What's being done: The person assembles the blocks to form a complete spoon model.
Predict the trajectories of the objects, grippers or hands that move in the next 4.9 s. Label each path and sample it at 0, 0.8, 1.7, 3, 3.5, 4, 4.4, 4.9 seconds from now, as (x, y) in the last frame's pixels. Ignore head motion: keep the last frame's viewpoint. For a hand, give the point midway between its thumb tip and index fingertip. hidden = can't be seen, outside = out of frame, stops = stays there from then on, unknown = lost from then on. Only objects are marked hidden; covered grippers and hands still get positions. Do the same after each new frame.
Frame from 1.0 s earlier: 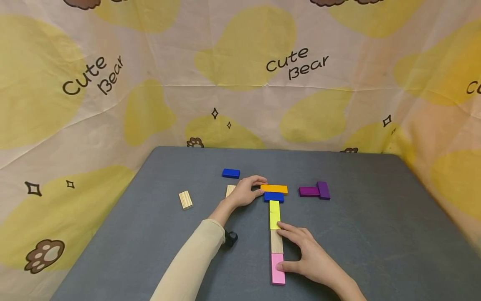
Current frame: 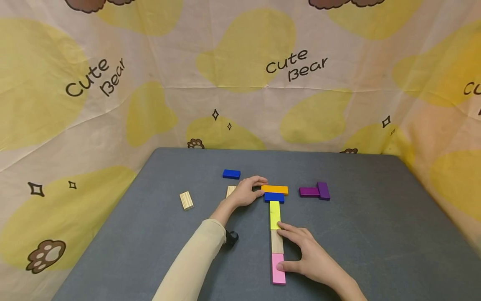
short striped natural wood block: (230, 190) (230, 190) (230, 190) (231, 193) (232, 194) (234, 195) (255, 185) (277, 175)
left hand: (262, 187) (227, 188) (224, 192) (226, 193) (227, 195) (229, 195) (250, 187) (273, 175)

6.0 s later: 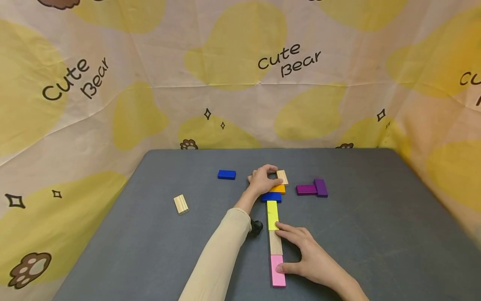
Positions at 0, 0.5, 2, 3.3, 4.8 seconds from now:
left hand: (276, 175) (277, 175) (199, 196) (174, 204) (172, 204)

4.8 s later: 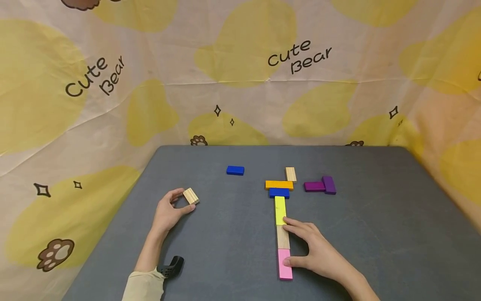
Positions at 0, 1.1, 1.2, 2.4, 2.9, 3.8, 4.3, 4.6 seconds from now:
short striped natural wood block: (191, 196) (206, 188) (210, 188) (258, 170) (264, 172) stops
left hand: (183, 198) (200, 190) (204, 189) (253, 170) (258, 171) (260, 174) (253, 173) (229, 167)

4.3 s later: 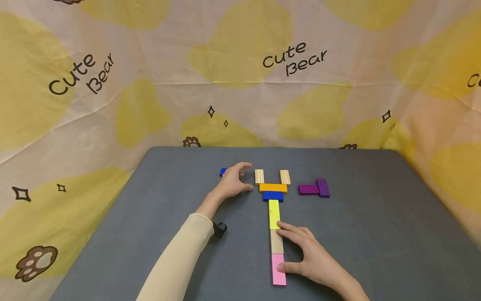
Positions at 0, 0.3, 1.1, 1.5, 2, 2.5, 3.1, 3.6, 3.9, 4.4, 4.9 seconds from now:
short blue block: (223, 171) (223, 171) (223, 171) (229, 172) (229, 173) (228, 173) (228, 173) (230, 174) (246, 169) (267, 176) (271, 177)
left hand: (247, 176) (223, 169) (220, 169) (221, 169) (221, 173) (221, 174) (221, 174) (223, 174) (239, 170) (260, 175) (264, 175)

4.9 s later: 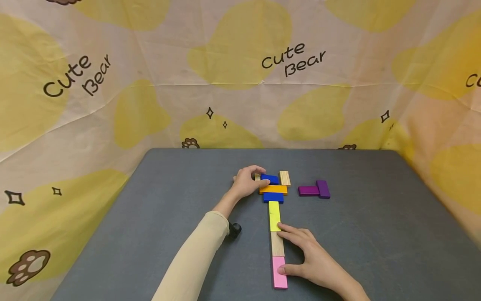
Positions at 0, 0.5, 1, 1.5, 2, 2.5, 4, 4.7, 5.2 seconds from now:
left hand: (263, 177) (264, 176) (265, 176) (265, 177) (264, 177) (265, 178) (263, 217) (273, 244) (274, 246)

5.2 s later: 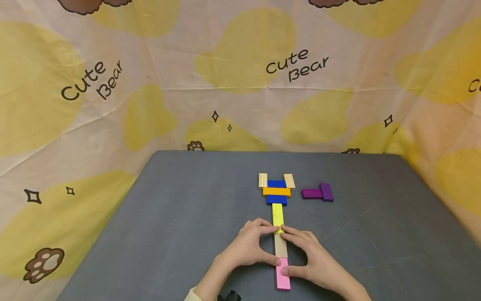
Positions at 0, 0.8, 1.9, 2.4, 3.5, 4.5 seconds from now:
short magenta-purple block: (312, 194) (312, 194) (312, 193) (312, 194) (306, 181) (277, 176)
right hand: (275, 253) (284, 239) (311, 194) (311, 195) (303, 183) (276, 175)

